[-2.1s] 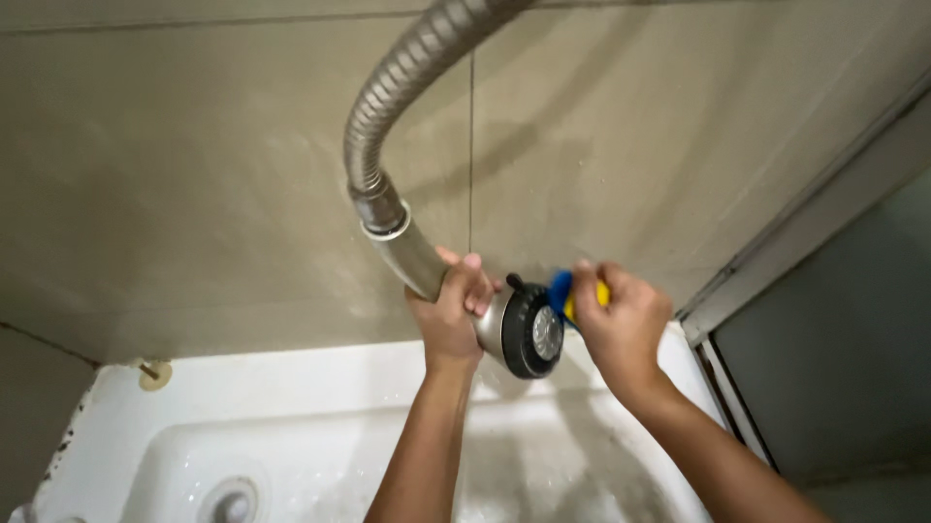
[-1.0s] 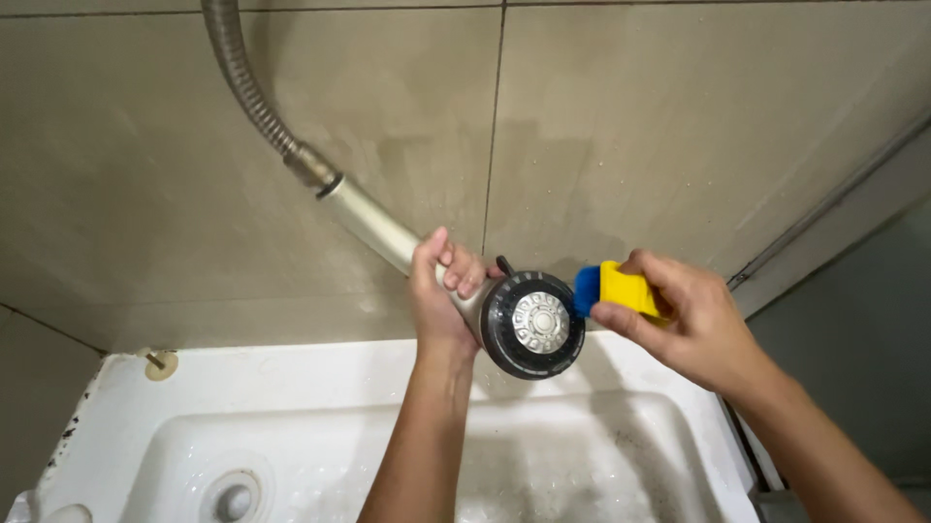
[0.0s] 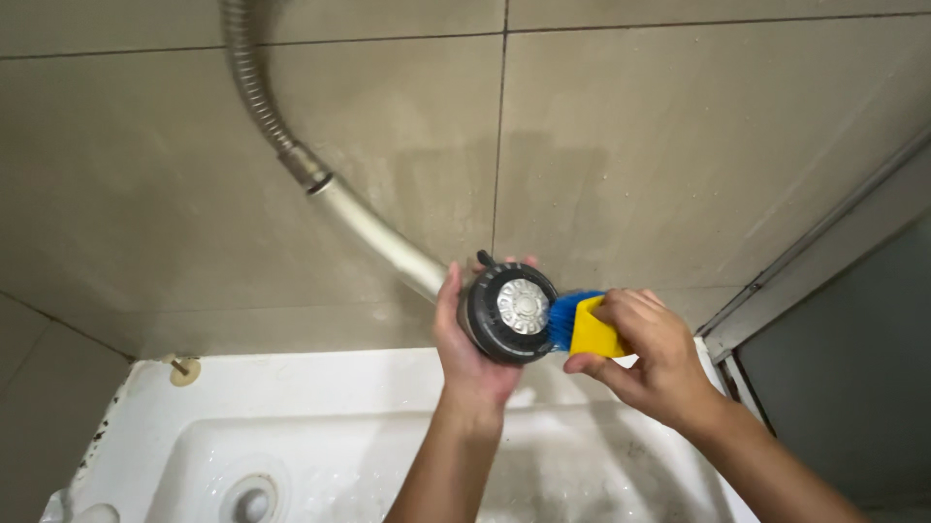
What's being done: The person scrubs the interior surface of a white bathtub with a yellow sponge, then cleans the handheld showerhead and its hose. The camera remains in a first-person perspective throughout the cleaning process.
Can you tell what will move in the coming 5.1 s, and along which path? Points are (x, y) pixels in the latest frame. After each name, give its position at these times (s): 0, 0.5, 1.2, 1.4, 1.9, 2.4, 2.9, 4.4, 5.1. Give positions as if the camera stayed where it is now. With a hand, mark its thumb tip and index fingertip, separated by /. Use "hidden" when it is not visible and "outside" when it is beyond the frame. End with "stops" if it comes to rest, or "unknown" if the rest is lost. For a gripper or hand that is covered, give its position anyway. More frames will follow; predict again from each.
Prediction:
handheld showerhead with hose: (500, 309) (491, 313) (483, 307) (482, 326) (474, 332) (481, 332) (489, 328) stops
yellow scrub brush with blue bristles: (591, 324) (596, 284) (572, 291) (565, 308) (562, 295) (577, 285) (567, 268) (580, 298) (580, 292)
left hand: (449, 270)/(488, 268) (459, 273)/(516, 263) (436, 256)/(404, 245) (435, 252)/(410, 242) (430, 253)/(417, 249) (436, 252)/(426, 250) (445, 254)/(419, 248) (452, 253)/(420, 245) (455, 253)/(425, 248)
right hand: (565, 371)/(598, 322) (551, 344)/(583, 321) (541, 348)/(569, 332) (522, 367)/(546, 348) (537, 359)/(551, 343) (534, 344)/(554, 326) (521, 342)/(544, 323) (531, 351)/(554, 330) (534, 350)/(558, 329)

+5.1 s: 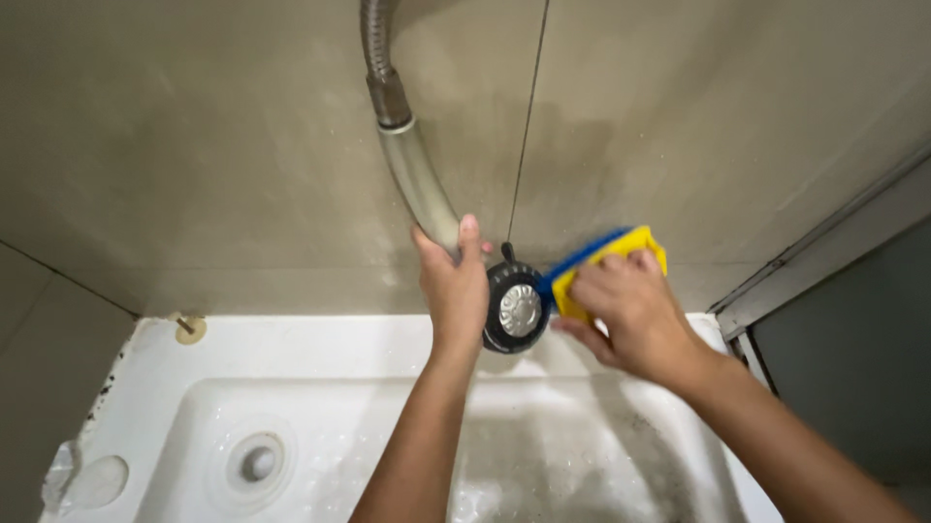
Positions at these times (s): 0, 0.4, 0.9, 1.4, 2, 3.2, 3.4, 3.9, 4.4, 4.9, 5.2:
handheld showerhead with hose: (509, 304) (512, 306) (512, 306) (510, 306) (510, 302) (516, 302) (523, 297) (524, 302) (532, 291) (538, 313) (537, 311)
yellow scrub brush with blue bristles: (604, 264) (598, 249) (603, 276) (597, 262) (604, 282) (588, 246) (621, 234) (571, 270) (559, 234) (568, 242) (571, 237)
left hand: (471, 219)/(437, 213) (473, 218)/(442, 209) (474, 219)/(448, 213) (475, 217)/(450, 207) (471, 217)/(443, 211) (467, 216)/(450, 208) (467, 212)/(454, 208) (480, 218)/(466, 213) (498, 221)/(483, 210) (514, 217)/(480, 208) (499, 208)/(468, 207)
right hand: (551, 323)/(578, 302) (548, 319)/(575, 297) (553, 331)/(582, 309) (547, 323)/(578, 305) (545, 329)/(577, 306) (552, 283)/(594, 260) (591, 257)/(629, 231) (545, 292)/(585, 273) (520, 309)/(572, 232) (525, 294)/(564, 242) (523, 293)/(555, 252)

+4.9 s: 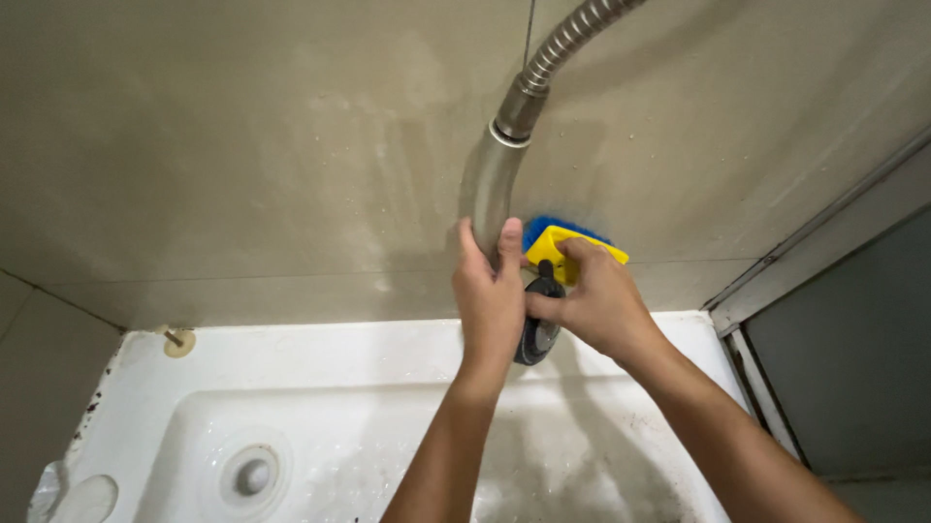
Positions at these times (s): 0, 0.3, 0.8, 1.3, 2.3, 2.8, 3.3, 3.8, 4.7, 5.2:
handheld showerhead with hose: (538, 317) (538, 315) (536, 304) (542, 316) (528, 283) (543, 256) (570, 278) (587, 267) (578, 270) (578, 306)
yellow scrub brush with blue bristles: (567, 244) (571, 239) (575, 235) (571, 238) (576, 256) (610, 256) (618, 213) (646, 197) (657, 202) (606, 258)
left hand: (515, 219)/(478, 209) (500, 210)/(466, 208) (499, 214)/(477, 215) (483, 206)/(477, 204) (458, 203)/(452, 205) (474, 185)/(455, 187) (489, 198)/(399, 190) (551, 213)/(497, 155) (529, 249)/(550, 198) (543, 263)/(562, 235)
right hand: (525, 297)/(562, 244) (523, 297)/(554, 254) (517, 306)/(541, 258) (558, 272)/(578, 240) (551, 274)/(584, 261) (549, 313)/(601, 270) (538, 331)/(622, 221) (564, 322)/(618, 211) (600, 273)/(636, 211) (612, 230)/(640, 254)

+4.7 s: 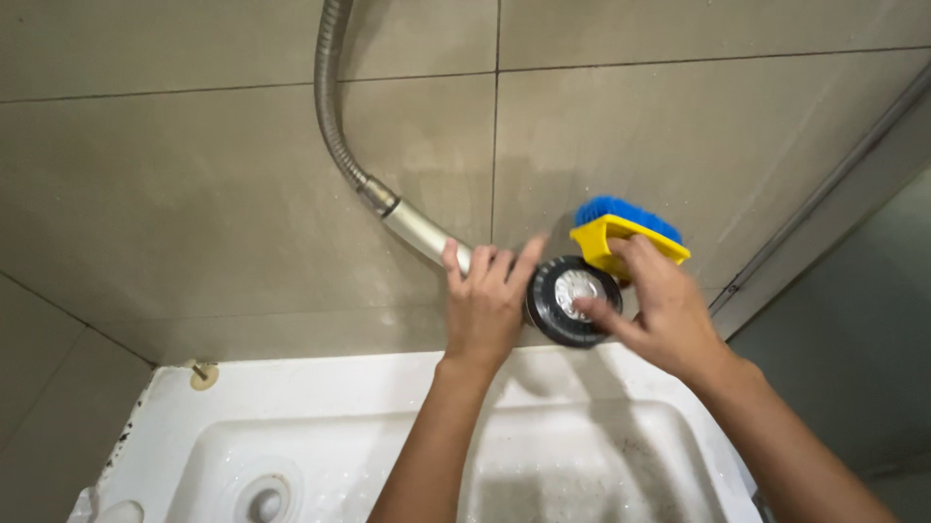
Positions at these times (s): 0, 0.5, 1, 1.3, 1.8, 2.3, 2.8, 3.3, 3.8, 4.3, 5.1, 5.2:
handheld showerhead with hose: (564, 299) (566, 331) (557, 338) (556, 322) (558, 309) (546, 314) (551, 322) (576, 274) (572, 59) (505, 286) hidden hidden
yellow scrub brush with blue bristles: (626, 237) (581, 286) (570, 292) (566, 264) (580, 260) (569, 270) (571, 273) (625, 186) outside (735, 141) outside hidden
left hand: (522, 282)/(536, 237) (534, 293)/(548, 268) (525, 298)/(540, 270) (521, 294)/(523, 277) (514, 287)/(522, 261) (504, 290)/(511, 267) (507, 293)/(514, 277) (528, 246)/(531, 222) (518, 39)/outside (502, 351)/(435, 283) unknown
right hand: (579, 300)/(610, 245) (584, 262)/(611, 282) (578, 265)/(598, 284) (571, 249)/(582, 242) (586, 245)/(606, 268) (576, 258)/(596, 280) (576, 260)/(591, 283) (619, 180)/(646, 215) outside (721, 104)/(728, 124) unknown

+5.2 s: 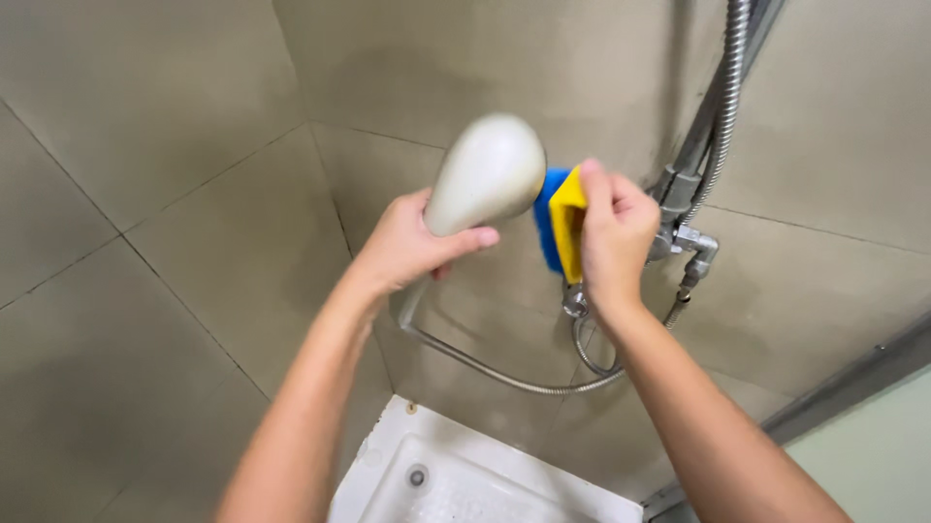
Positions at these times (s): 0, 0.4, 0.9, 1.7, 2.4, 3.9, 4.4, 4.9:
handheld showerhead with hose: (484, 177) (478, 147) (520, 167) (575, 189) (580, 214) (581, 203) (579, 198) (578, 195)
yellow scrub brush with blue bristles: (563, 222) (551, 159) (538, 165) (628, 149) (646, 151) (641, 156) (639, 170) (642, 169)
left hand: (495, 241)/(466, 202) (488, 202)/(449, 130) (495, 193)/(514, 186) (605, 231)/(583, 166) (633, 226)/(614, 169) (615, 233)/(603, 180) (607, 229)/(595, 178) (604, 223)/(592, 175)
right hand: (593, 165)/(583, 210) (555, 129)/(573, 173) (527, 156)/(554, 176) (595, 164)/(630, 188) (613, 170)/(642, 193) (613, 182)/(634, 193) stops

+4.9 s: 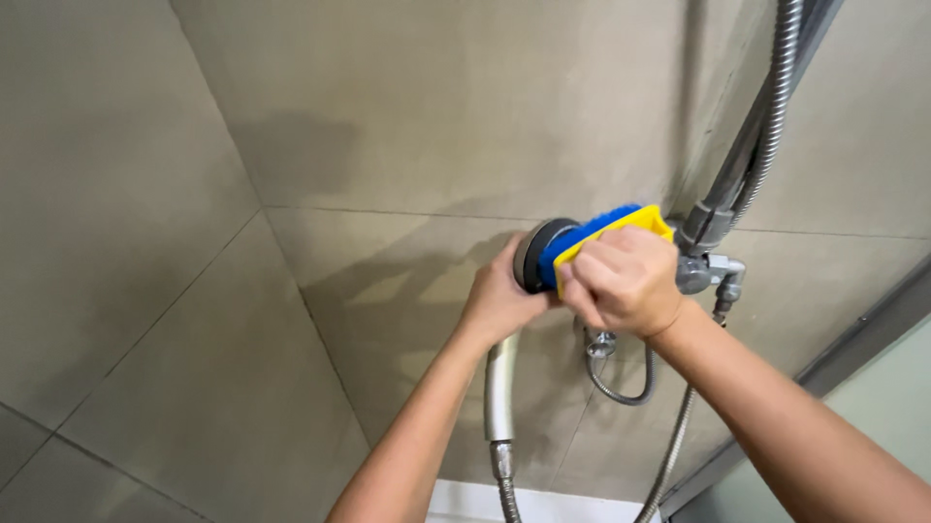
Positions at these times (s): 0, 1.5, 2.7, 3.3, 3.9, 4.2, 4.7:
handheld showerhead with hose: (532, 260) (546, 262) (535, 255) (536, 267) (541, 270) (544, 278) (536, 278)
yellow scrub brush with blue bristles: (604, 240) (612, 233) (611, 253) (602, 259) (603, 252) (603, 257) (591, 261)
left hand: (566, 289)/(543, 237) (575, 296)/(541, 234) (560, 289)/(540, 234) (567, 302)/(540, 245) (566, 306)/(534, 255) (566, 311)/(530, 260) (563, 314)/(530, 265)
right hand: (574, 255)/(598, 269) (607, 227)/(623, 254) (605, 252)/(619, 282) (601, 254)/(616, 279) (605, 241)/(619, 276) (604, 249)/(621, 280) (603, 248)/(615, 279)

